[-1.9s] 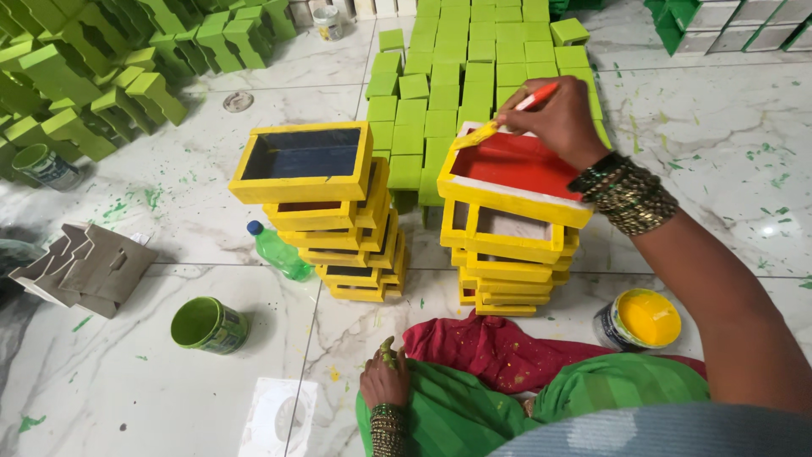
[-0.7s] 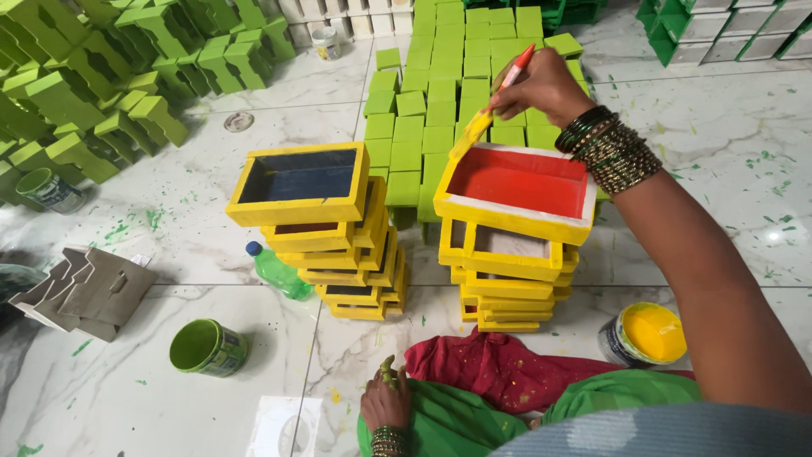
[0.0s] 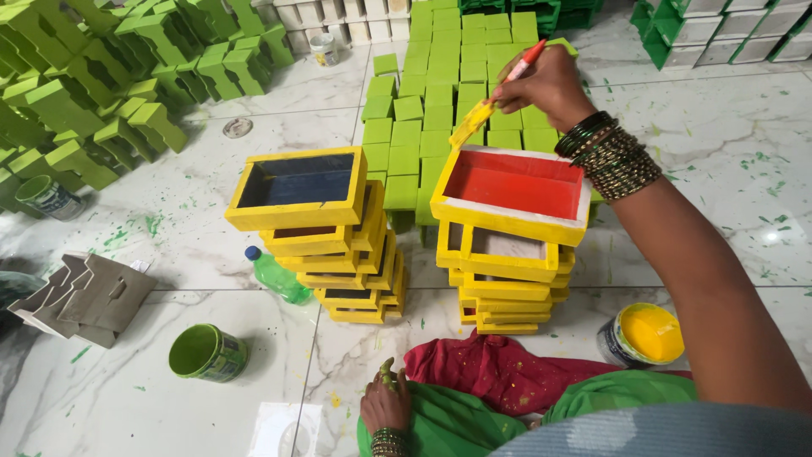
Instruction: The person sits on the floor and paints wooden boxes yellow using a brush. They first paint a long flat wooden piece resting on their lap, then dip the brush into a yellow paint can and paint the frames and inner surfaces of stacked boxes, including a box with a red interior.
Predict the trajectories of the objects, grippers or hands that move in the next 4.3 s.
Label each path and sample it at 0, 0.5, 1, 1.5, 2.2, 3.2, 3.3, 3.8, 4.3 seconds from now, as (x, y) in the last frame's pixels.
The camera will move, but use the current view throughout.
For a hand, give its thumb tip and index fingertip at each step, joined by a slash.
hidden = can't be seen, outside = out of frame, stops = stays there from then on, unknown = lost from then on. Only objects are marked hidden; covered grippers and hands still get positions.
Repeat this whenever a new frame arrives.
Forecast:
paintbrush with red-orange handle: (499, 94) (494, 96) (505, 110) (497, 110) (526, 108) (536, 115) (551, 109) (534, 116) (536, 107)
right hand: (500, 88)/(504, 82) (497, 103)/(498, 94) (511, 113)/(510, 104) (499, 113)/(499, 105) (527, 110)/(527, 103) (532, 119)/(535, 111) (552, 108)/(554, 100) (531, 110)/(540, 107) (534, 103)/(541, 102)

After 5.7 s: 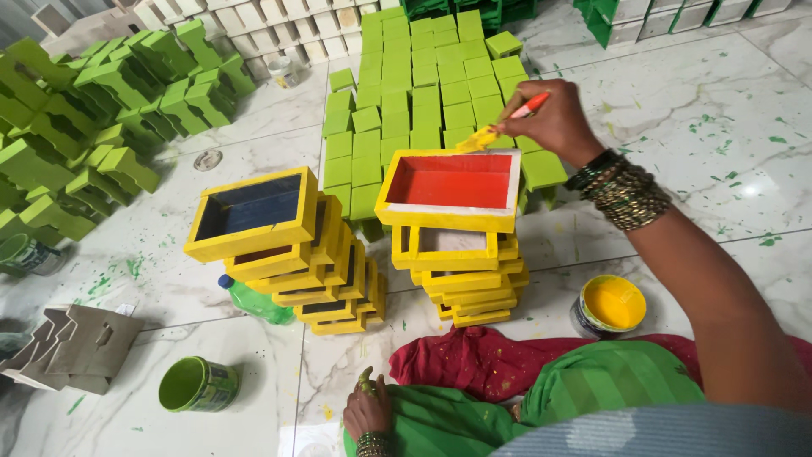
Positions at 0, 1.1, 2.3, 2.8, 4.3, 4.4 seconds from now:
paintbrush with red-orange handle: (502, 123) (631, 312) (659, 333) (659, 332) (472, 132) (468, 132)
left hand: (379, 378)/(368, 368) (410, 336)/(387, 315) (423, 332)/(410, 312) (425, 329)/(411, 310) (414, 318)/(407, 302) (414, 318)/(407, 303)
right hand: (499, 125)/(506, 120) (624, 307)/(628, 304) (664, 334)/(668, 329) (659, 332)/(664, 325) (470, 134)/(473, 126) (468, 134)/(469, 127)

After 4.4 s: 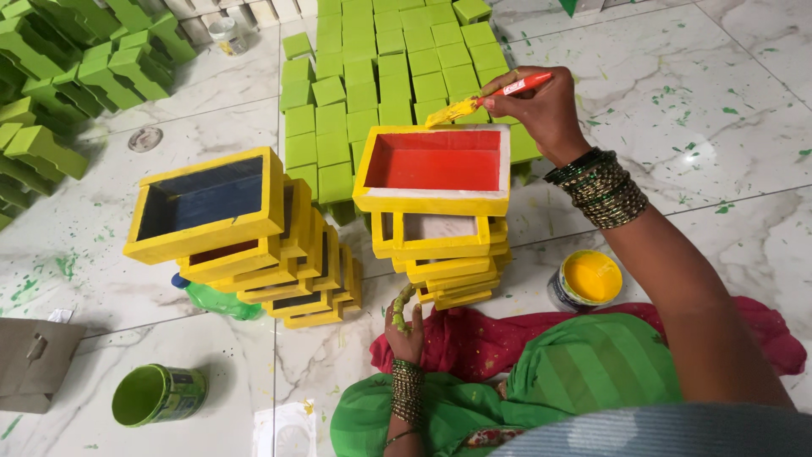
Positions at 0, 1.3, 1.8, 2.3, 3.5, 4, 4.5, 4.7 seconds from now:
paintbrush with red-orange handle: (488, 98) (459, 96) (532, 99) (530, 94) (564, 112) (549, 126) (584, 180) (567, 126)
right hand: (488, 101)/(489, 92) (458, 98)/(456, 91) (534, 100)/(530, 89) (529, 95)/(528, 85) (558, 112)/(559, 100) (554, 137)/(544, 125) (590, 195)/(578, 183) (568, 132)/(563, 118)

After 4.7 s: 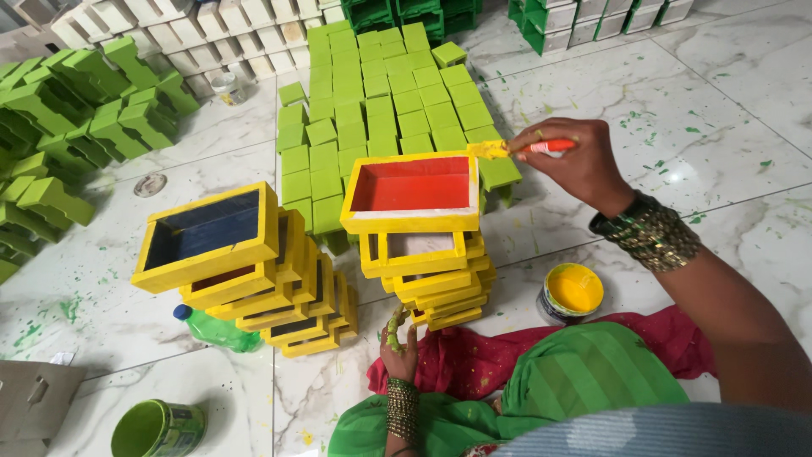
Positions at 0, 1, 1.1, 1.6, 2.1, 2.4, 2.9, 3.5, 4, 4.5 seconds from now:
paintbrush with red-orange handle: (520, 149) (547, 196) (553, 187) (543, 211) (546, 230) (545, 212) (503, 211) (411, 195) (418, 193) (409, 202)
left hand: (413, 326)/(399, 308) (414, 327)/(400, 307) (415, 327)/(400, 307) (415, 327)/(400, 306) (416, 328)/(400, 307) (416, 329)/(400, 308) (414, 329)/(395, 310) (406, 330)/(368, 313) stops
right hand: (522, 154)/(516, 142) (551, 199)/(548, 186) (555, 194)/(554, 183) (547, 215)/(545, 203) (549, 231)/(547, 218) (542, 214)/(541, 203) (504, 216)/(501, 204) (409, 202)/(406, 193) (410, 198)/(412, 191) (400, 208)/(411, 199)

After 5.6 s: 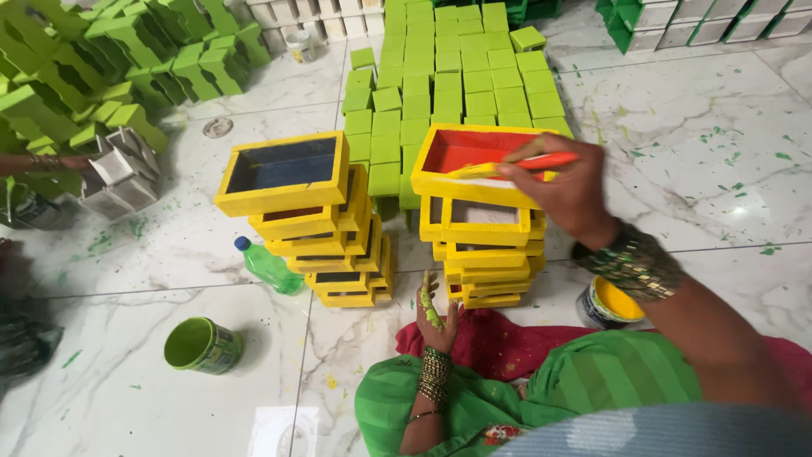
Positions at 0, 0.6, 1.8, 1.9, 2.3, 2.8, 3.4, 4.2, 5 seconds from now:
paintbrush with red-orange handle: (511, 166) (516, 163) (535, 176) (555, 168) (522, 175) (569, 163) (568, 170) (573, 173) (513, 167)
right hand: (506, 168)/(512, 163) (507, 163)/(517, 160) (531, 176)/(537, 170) (545, 169)/(549, 164) (516, 178)/(519, 172) (571, 176)/(567, 161) (566, 175)/(569, 167) (571, 177)/(574, 169) (510, 178)/(508, 166)

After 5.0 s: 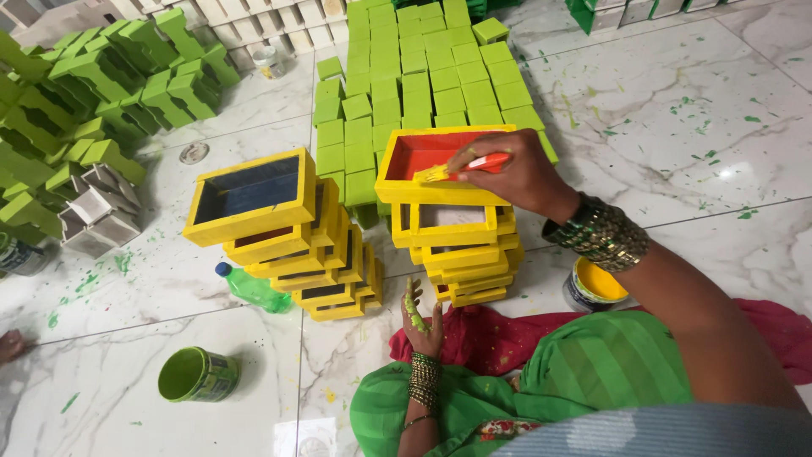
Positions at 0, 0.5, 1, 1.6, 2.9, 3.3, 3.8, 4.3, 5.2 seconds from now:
paintbrush with red-orange handle: (463, 166) (543, 183) (564, 184) (576, 162) (539, 192) (599, 231) (595, 223) (567, 203) (530, 112)
right hand: (461, 177)/(458, 166) (546, 195)/(537, 183) (564, 192)/(558, 179) (569, 167)/(572, 155) (537, 198)/(532, 187) (600, 237)/(603, 225) (598, 229)/(602, 223) (574, 204)/(575, 196) (526, 113)/(531, 108)

